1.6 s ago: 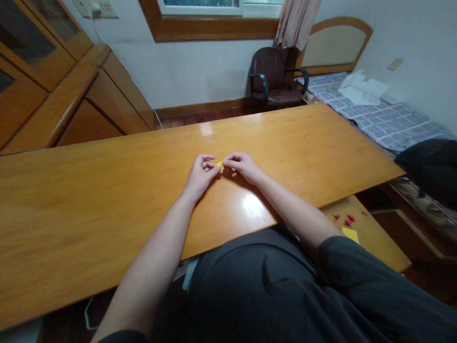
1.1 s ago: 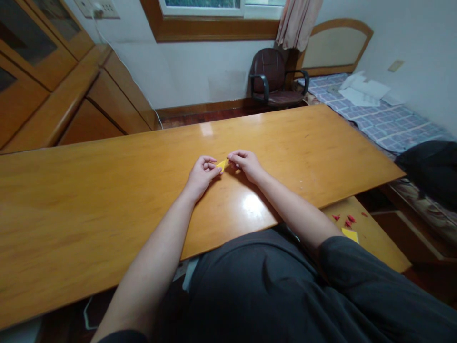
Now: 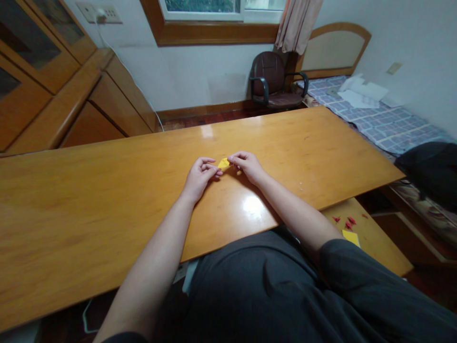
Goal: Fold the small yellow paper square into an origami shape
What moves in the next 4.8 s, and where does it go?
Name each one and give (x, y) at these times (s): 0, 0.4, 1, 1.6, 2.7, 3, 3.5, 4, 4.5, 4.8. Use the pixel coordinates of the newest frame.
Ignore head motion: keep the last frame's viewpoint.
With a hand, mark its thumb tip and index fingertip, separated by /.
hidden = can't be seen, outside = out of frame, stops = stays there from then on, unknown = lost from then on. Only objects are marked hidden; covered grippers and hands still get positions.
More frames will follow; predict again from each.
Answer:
small folded yellow paper: (224, 164) (223, 164) (220, 163) (218, 166) (219, 171) (221, 170) (221, 170) (218, 165) (219, 168) (219, 172)
left hand: (218, 168)/(213, 163) (217, 165)/(217, 168) (217, 166)/(214, 166) (216, 168)/(211, 169) (217, 168)/(216, 169) (219, 169)/(218, 166) (218, 167)/(217, 167) (213, 164)/(212, 166) (218, 167)/(215, 168) (219, 170)/(217, 171)
right hand: (228, 158)/(231, 163) (228, 158)/(230, 164) (226, 161)/(228, 164) (222, 168)/(222, 161) (221, 169)/(222, 168) (223, 167)/(223, 167) (223, 167)/(223, 165) (224, 167)/(224, 162) (223, 168)/(223, 164) (222, 170)/(221, 167)

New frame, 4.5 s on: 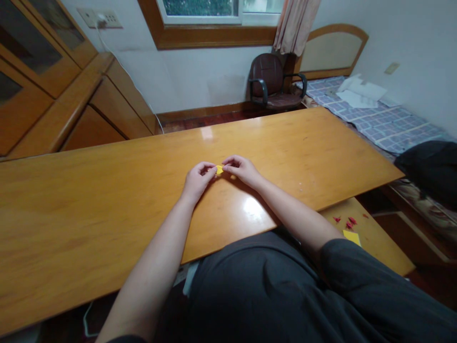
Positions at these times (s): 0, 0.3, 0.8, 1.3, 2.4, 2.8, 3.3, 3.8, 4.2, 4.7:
small folded yellow paper: (219, 170) (219, 174) (218, 171) (218, 170) (225, 176) (225, 179) (222, 175) (221, 169) stops
left hand: (218, 169)/(215, 169) (219, 171)/(217, 172) (216, 169)/(214, 172) (216, 168)/(214, 170) (224, 174)/(223, 178) (222, 173)/(219, 175) (222, 174)/(216, 172) stops

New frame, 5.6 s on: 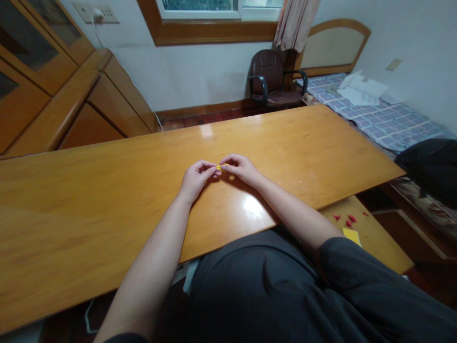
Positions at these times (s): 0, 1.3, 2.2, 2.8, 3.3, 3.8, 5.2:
left hand: (218, 169)/(215, 168) (220, 170)/(217, 171) (216, 167)/(214, 171) (216, 164)/(217, 173) (218, 169)/(217, 175) stops

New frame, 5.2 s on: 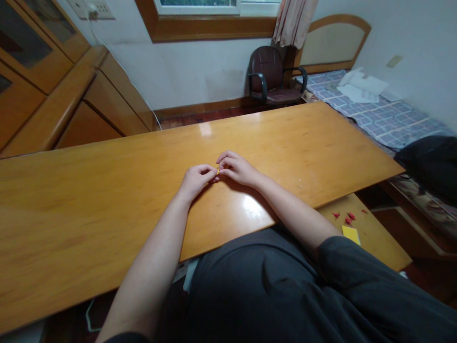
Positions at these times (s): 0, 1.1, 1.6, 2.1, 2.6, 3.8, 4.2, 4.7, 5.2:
left hand: (219, 172)/(219, 175) (219, 172)/(219, 176) (220, 173)/(219, 177) (219, 170)/(217, 174) (219, 172)/(218, 175) (218, 172)/(217, 177) (222, 175)/(219, 168) (218, 168)/(216, 166) (216, 168)/(216, 165)
right hand: (220, 171)/(221, 173) (221, 172)/(221, 173) (220, 171)/(222, 173) (222, 167)/(221, 165) (220, 174)/(221, 173) (221, 171)/(221, 167) (224, 165)/(224, 159) (222, 166)/(222, 163) (222, 167)/(222, 166)

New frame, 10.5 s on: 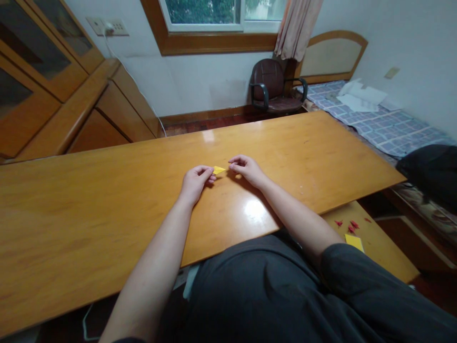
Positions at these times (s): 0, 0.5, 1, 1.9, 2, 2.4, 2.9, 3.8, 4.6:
small folded yellow paper: (219, 171) (215, 169) (213, 171) (215, 174) (216, 174) (216, 170) (218, 174) (219, 180) (226, 180)
left hand: (215, 169)/(213, 172) (218, 171)/(212, 162) (212, 168)/(206, 158) (214, 170)/(208, 159) (214, 169)/(207, 159) (211, 167)/(211, 163) (215, 170)/(211, 165) (219, 172)/(220, 174) (220, 175)/(219, 174)
right hand: (229, 167)/(230, 163) (221, 173)/(222, 175) (218, 176)/(220, 178) (218, 179)/(220, 182) (218, 179)/(220, 182) (220, 176)/(222, 179) (222, 169)/(223, 173) (219, 175)/(223, 177) (222, 175)/(223, 176)

